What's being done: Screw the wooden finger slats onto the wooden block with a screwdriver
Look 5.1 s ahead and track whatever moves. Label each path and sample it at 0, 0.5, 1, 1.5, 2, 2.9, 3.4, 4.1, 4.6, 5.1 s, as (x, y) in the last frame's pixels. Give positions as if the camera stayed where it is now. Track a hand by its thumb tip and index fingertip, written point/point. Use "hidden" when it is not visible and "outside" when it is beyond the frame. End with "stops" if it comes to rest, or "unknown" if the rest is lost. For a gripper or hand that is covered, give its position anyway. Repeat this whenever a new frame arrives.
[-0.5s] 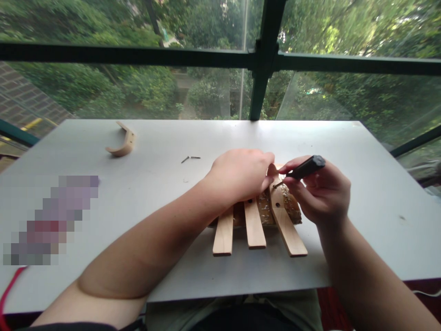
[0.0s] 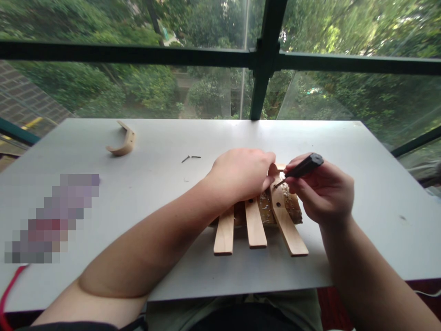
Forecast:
right hand: (288, 181)/(289, 170) (289, 181)/(284, 170) (283, 183)/(294, 177) (294, 184)/(288, 173) (289, 180)/(281, 169) (281, 186)/(289, 178) (279, 187)/(293, 184) (289, 177)/(291, 168) (285, 179)/(287, 169) (288, 182)/(281, 170)

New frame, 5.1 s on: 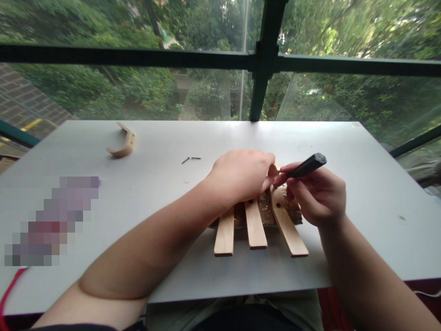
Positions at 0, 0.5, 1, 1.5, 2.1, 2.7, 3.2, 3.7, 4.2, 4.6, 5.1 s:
left hand: (274, 176)/(267, 175) (273, 176)/(267, 175) (273, 177)/(266, 174) (261, 166)/(284, 157) (310, 170)/(321, 166) (312, 172)/(322, 168) (306, 166)/(306, 168) (300, 174)/(307, 167) (313, 176)/(314, 175) (306, 170)/(310, 172) (316, 173)/(315, 172)
right hand: (287, 183)/(281, 171) (291, 187)/(279, 173) (284, 184)/(278, 168) (278, 185)/(282, 174) (282, 182)/(287, 181) (281, 185)/(285, 178) (300, 181)/(293, 161) (289, 182)/(289, 173) (284, 185)/(295, 177) (284, 183)/(288, 166) (292, 184)/(277, 181)

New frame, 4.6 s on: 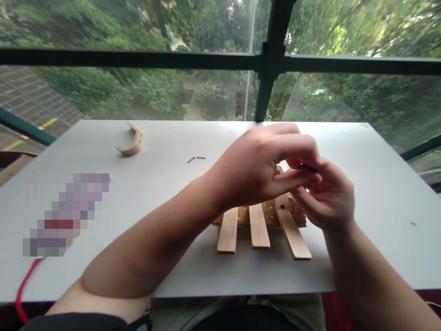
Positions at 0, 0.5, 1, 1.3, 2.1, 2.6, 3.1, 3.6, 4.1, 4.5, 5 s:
left hand: (312, 171)/(315, 173) (322, 174)/(322, 174) (309, 168)/(324, 174) (311, 168)/(320, 169) (311, 169)/(321, 181) (299, 167)/(322, 172) (313, 171)/(330, 172) (323, 178)/(320, 183) (313, 172)/(322, 165) (314, 170)/(315, 172) (310, 166)/(308, 166)
right hand: (289, 184)/(293, 166) (297, 186)/(282, 181) (291, 184)/(286, 176) (287, 185)/(286, 180) (294, 188)/(286, 186) (288, 187)/(283, 176) (290, 189)/(285, 175) (288, 186)/(285, 178) (285, 189)/(285, 173) (298, 184)/(285, 181) (292, 185)/(283, 182)

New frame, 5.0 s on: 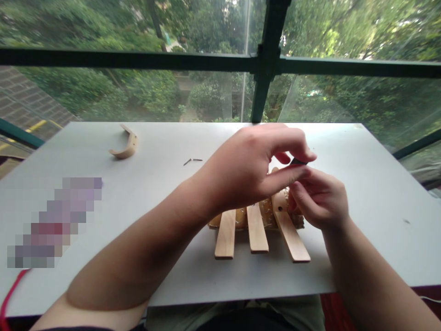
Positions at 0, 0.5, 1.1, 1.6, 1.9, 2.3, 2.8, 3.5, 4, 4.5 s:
black screwdriver: (296, 164) (296, 169) (297, 173) (309, 172) (313, 177) (298, 174) (296, 176) (298, 171) (295, 173) (298, 170)
left hand: (307, 168)/(306, 168) (296, 173)/(317, 173) (314, 181)/(323, 178) (309, 170)/(326, 174) (307, 173)/(324, 173) (290, 168)/(314, 170) (317, 184)/(322, 173) (303, 175)/(320, 176) (307, 179)/(318, 179) (299, 172)/(320, 174)
right hand: (290, 187)/(281, 184) (288, 189)/(282, 188) (285, 189)/(284, 194) (284, 187)/(287, 182) (290, 188)/(283, 182) (289, 187)/(280, 182) (280, 187)/(287, 183) (291, 187)/(289, 168) (287, 189)/(286, 177) (288, 187)/(289, 168)

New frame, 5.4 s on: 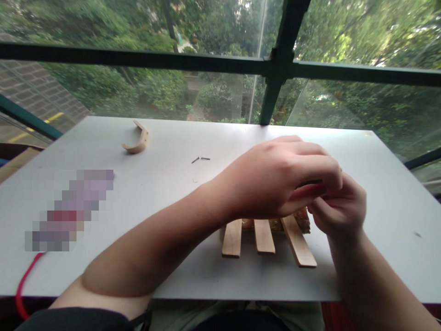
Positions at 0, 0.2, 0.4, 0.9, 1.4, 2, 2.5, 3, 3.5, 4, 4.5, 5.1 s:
black screwdriver: (309, 183) (321, 186) (315, 184) (317, 194) (319, 205) (310, 186) (311, 185) (311, 185) (314, 190) (313, 187) (311, 184) (309, 184)
left hand: (323, 186)/(334, 196) (324, 185)/(342, 195) (332, 186)/(345, 189) (323, 182)/(331, 190) (324, 190)/(332, 212) (315, 175)/(323, 191) (309, 174)/(328, 187) (306, 176)/(327, 188) (313, 185)/(342, 189) (332, 187)/(322, 183) (330, 196)/(329, 189) (338, 190)/(328, 191)
right hand: (300, 191)/(306, 187) (299, 192)/(313, 190) (297, 191)/(314, 190) (304, 195)/(291, 184) (303, 198)/(298, 201) (300, 195)/(296, 195) (300, 197)/(302, 181) (303, 195)/(310, 184) (298, 191)/(310, 189) (313, 191)/(304, 167) (308, 197)/(315, 185) (293, 190)/(313, 194)

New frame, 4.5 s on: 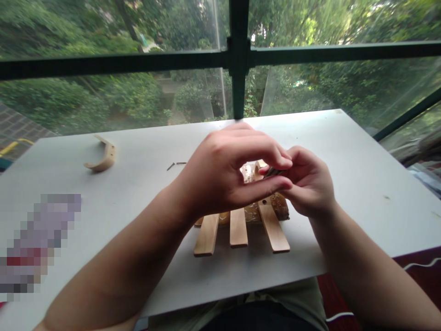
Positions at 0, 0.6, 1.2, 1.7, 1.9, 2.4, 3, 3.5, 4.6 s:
black screwdriver: (272, 172) (272, 173) (272, 167) (274, 173) (280, 162) (283, 174) (277, 169) (281, 167) (290, 160)
wooden log block with slats: (241, 211) (241, 211) (241, 211) (241, 211) (241, 211) (241, 211) (239, 197) (240, 197) (247, 189)
left hand: (287, 181)/(284, 175) (294, 174)/(285, 177) (283, 171)/(285, 177) (280, 177)/(299, 178) (283, 164)/(293, 159) (279, 162)/(291, 170) (242, 166)/(250, 154) (237, 168)/(240, 166) (215, 203)/(207, 175)
right hand: (273, 186)/(279, 172) (262, 181)/(281, 181) (272, 185)/(261, 168) (266, 182)/(269, 176) (266, 176)/(270, 169) (280, 181)/(268, 179) (269, 181)/(268, 170) (264, 177)/(280, 176) (298, 145)/(285, 154)

